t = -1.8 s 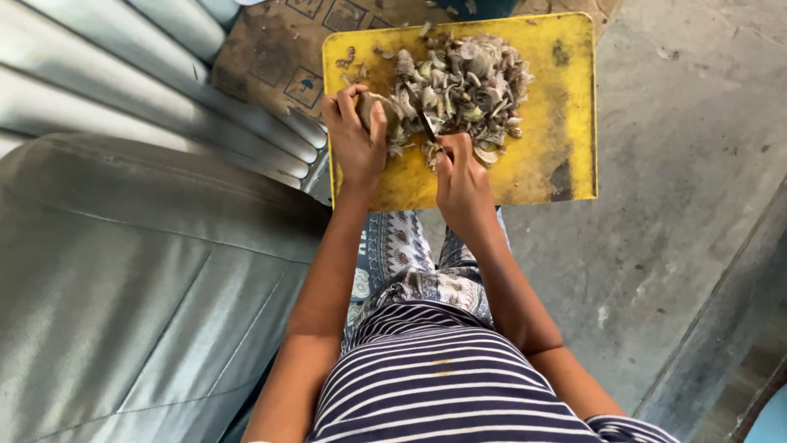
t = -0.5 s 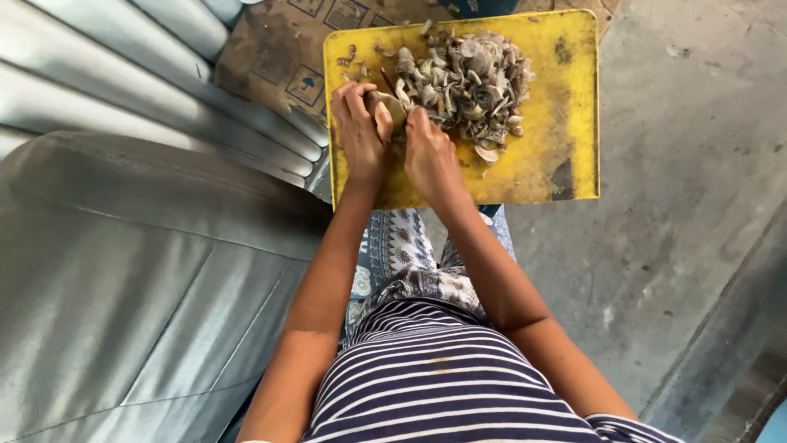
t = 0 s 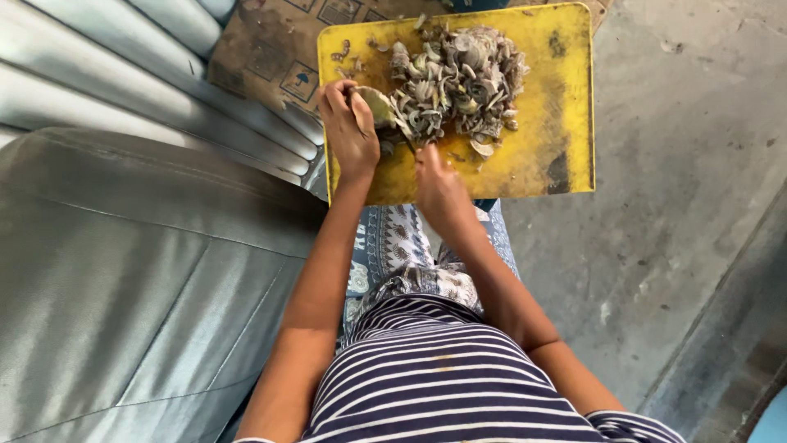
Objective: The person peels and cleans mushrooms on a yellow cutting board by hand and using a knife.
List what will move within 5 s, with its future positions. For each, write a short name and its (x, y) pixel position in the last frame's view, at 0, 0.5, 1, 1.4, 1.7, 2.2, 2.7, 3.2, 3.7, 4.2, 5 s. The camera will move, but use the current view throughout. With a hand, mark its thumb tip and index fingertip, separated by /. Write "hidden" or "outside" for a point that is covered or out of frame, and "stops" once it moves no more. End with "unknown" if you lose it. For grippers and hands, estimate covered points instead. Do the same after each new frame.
small kitchen knife: (406, 135) (410, 131) (393, 105) (402, 115) (399, 120) (396, 118) (379, 87) (379, 87) (399, 124) (396, 116) (389, 111)
left hand: (357, 95)/(351, 86) (379, 99)/(365, 92) (381, 97)/(361, 87) (378, 96)/(365, 87) (356, 92)/(347, 89) (367, 97)/(359, 91) (370, 95)/(358, 88) (369, 92)/(358, 86) (354, 92)/(350, 86) (374, 93)/(359, 90) (367, 93)/(359, 89)
right hand: (419, 165)/(420, 156) (417, 159)/(419, 156) (404, 130)/(406, 125) (406, 134)/(405, 126) (407, 141)/(410, 134) (414, 152)/(416, 150) (400, 126)/(401, 119) (397, 120)/(400, 117) (416, 156)/(421, 150) (416, 153)/(417, 145) (406, 144)/(408, 140)

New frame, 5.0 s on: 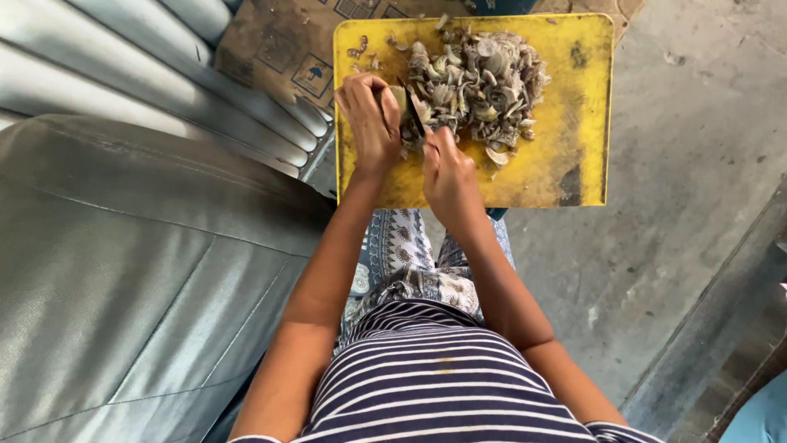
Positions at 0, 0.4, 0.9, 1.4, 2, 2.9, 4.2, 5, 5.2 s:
small kitchen knife: (413, 111) (413, 115) (411, 119) (411, 118) (412, 118) (396, 92) (400, 123) (394, 102) (405, 113)
left hand: (389, 89)/(381, 84) (383, 86)/(375, 82) (369, 86)/(368, 83) (378, 88)/(362, 85) (380, 89)/(368, 86) (385, 90)/(372, 89) (377, 92)/(366, 91) (369, 91)/(364, 93) (373, 101)/(365, 99)
right hand: (428, 146)/(431, 142) (422, 143)/(423, 138) (414, 143)/(417, 131) (418, 143)/(413, 115) (433, 157)/(430, 148) (416, 134)/(417, 123) (413, 159)/(411, 144) (404, 141)/(405, 127) (422, 146)/(421, 136)

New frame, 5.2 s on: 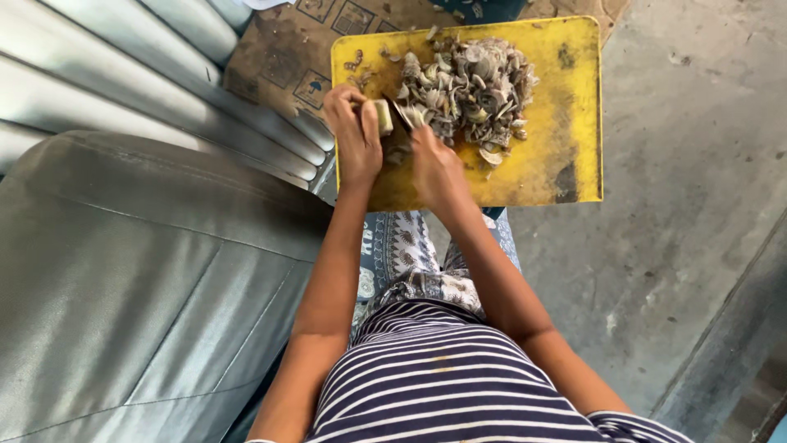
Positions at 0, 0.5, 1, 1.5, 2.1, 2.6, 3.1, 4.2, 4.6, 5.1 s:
pale grey-green mushroom chunk: (376, 117) (376, 130) (355, 107) (368, 104) stops
small kitchen knife: (400, 116) (409, 125) (406, 129) (391, 106) (389, 98) (398, 112) (390, 109) (405, 125) (449, 107) (437, 125)
left hand: (367, 105)/(360, 104) (400, 149)/(363, 114) (366, 115)/(338, 92) (375, 100)/(352, 85) (381, 105)/(360, 84) (374, 99)/(355, 84) (376, 101)/(358, 85) (368, 99)/(354, 86) (410, 105)/(356, 81) (393, 112)/(356, 87)
right hand: (417, 146)/(416, 137) (432, 154)/(432, 143) (420, 155)/(420, 137) (408, 151)/(408, 137) (402, 122)/(402, 114) (416, 149)/(415, 138) (409, 160)/(405, 132) (417, 158)/(416, 144) (453, 136)/(450, 130) (448, 142)/(447, 136)

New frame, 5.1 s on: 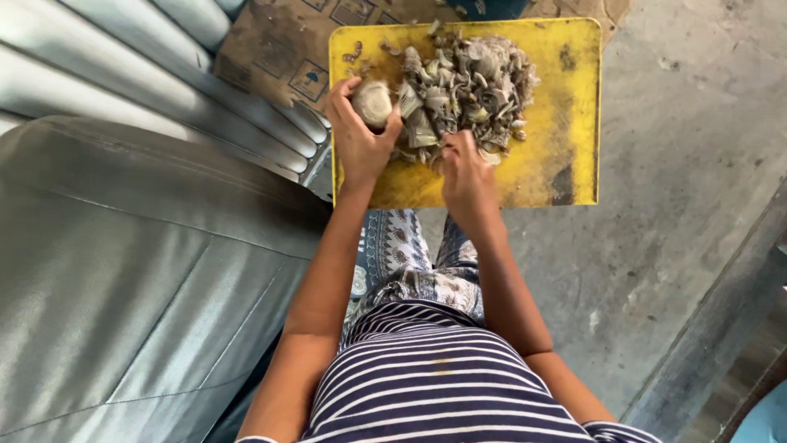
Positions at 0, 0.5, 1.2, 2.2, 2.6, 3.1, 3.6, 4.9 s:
small kitchen knife: (437, 126) (408, 116) (392, 120) (404, 106) (388, 113) (382, 90) (389, 105) (408, 130)
left hand: (392, 110)/(355, 82) (357, 103)/(350, 80) (366, 99)/(351, 78) (363, 97)/(346, 79) (360, 98)/(348, 83) (362, 98)/(350, 83) (361, 98)/(349, 85) (354, 103)/(345, 81)
right hand: (447, 144)/(446, 137) (427, 150)/(429, 138) (406, 159)/(405, 138) (424, 141)/(425, 133) (402, 144)/(401, 134) (395, 120)/(392, 115) (414, 148)/(414, 138) (434, 160)/(432, 155)

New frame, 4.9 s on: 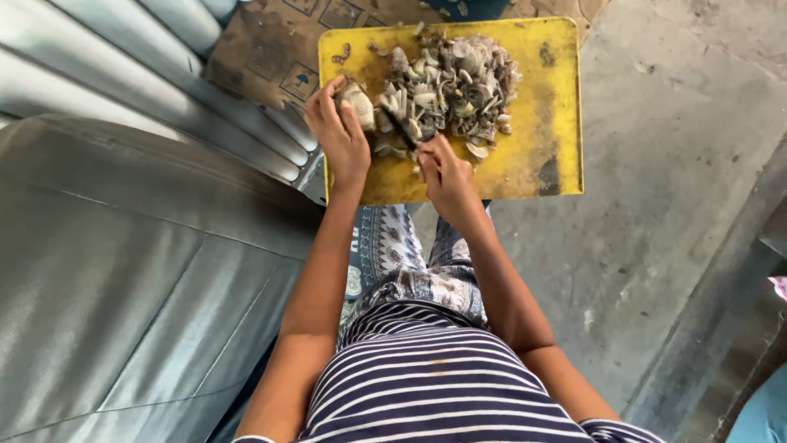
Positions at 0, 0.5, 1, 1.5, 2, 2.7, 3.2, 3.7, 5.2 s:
small kitchen knife: (398, 128) (384, 130) (376, 115) (388, 125) (376, 120) (395, 147) (403, 143) (387, 130) (386, 110)
left hand: (346, 102)/(337, 82) (351, 99)/(341, 90) (356, 104)/(342, 90) (350, 99)/(341, 90) (352, 101)/(343, 90) (349, 103)/(343, 93) (348, 105)/(342, 91) (356, 106)/(351, 95) (358, 96)/(346, 83)
right hand: (425, 156)/(422, 152) (398, 168)/(396, 148) (397, 156)/(391, 131) (403, 155)/(399, 142) (395, 170)/(391, 138) (411, 175)/(410, 166) (418, 172)/(417, 167) (407, 166)/(400, 141) (398, 145)/(396, 122)

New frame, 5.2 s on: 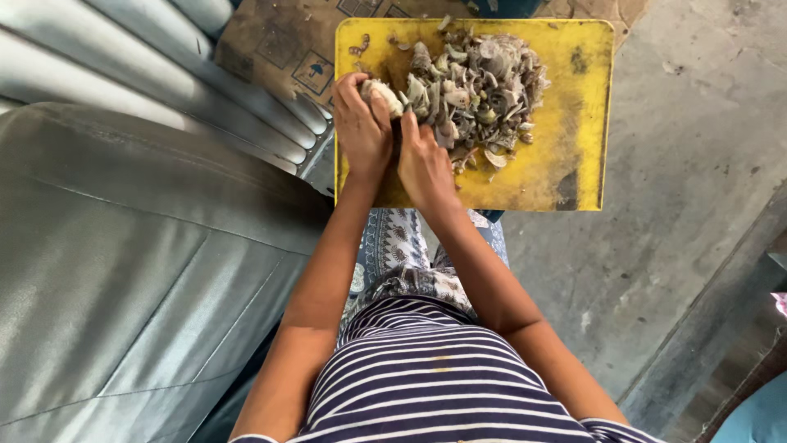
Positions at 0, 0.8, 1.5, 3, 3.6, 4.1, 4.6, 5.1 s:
small kitchen knife: (402, 105) (401, 115) (404, 121) (415, 117) (432, 93) (422, 107) (408, 108) (412, 112)
left hand: (374, 89)/(362, 75) (371, 87)/(360, 78) (370, 87)/(359, 81) (391, 101)/(371, 81) (386, 97)/(354, 72) (390, 117)/(372, 83) (391, 111)/(376, 91) (386, 104)/(365, 92)
right hand: (412, 143)/(412, 117) (414, 149)/(412, 136) (420, 155)/(418, 145) (423, 139)/(421, 134) (453, 131)/(451, 122) (435, 139)/(437, 126) (424, 154)/(424, 131) (424, 148)/(424, 132)

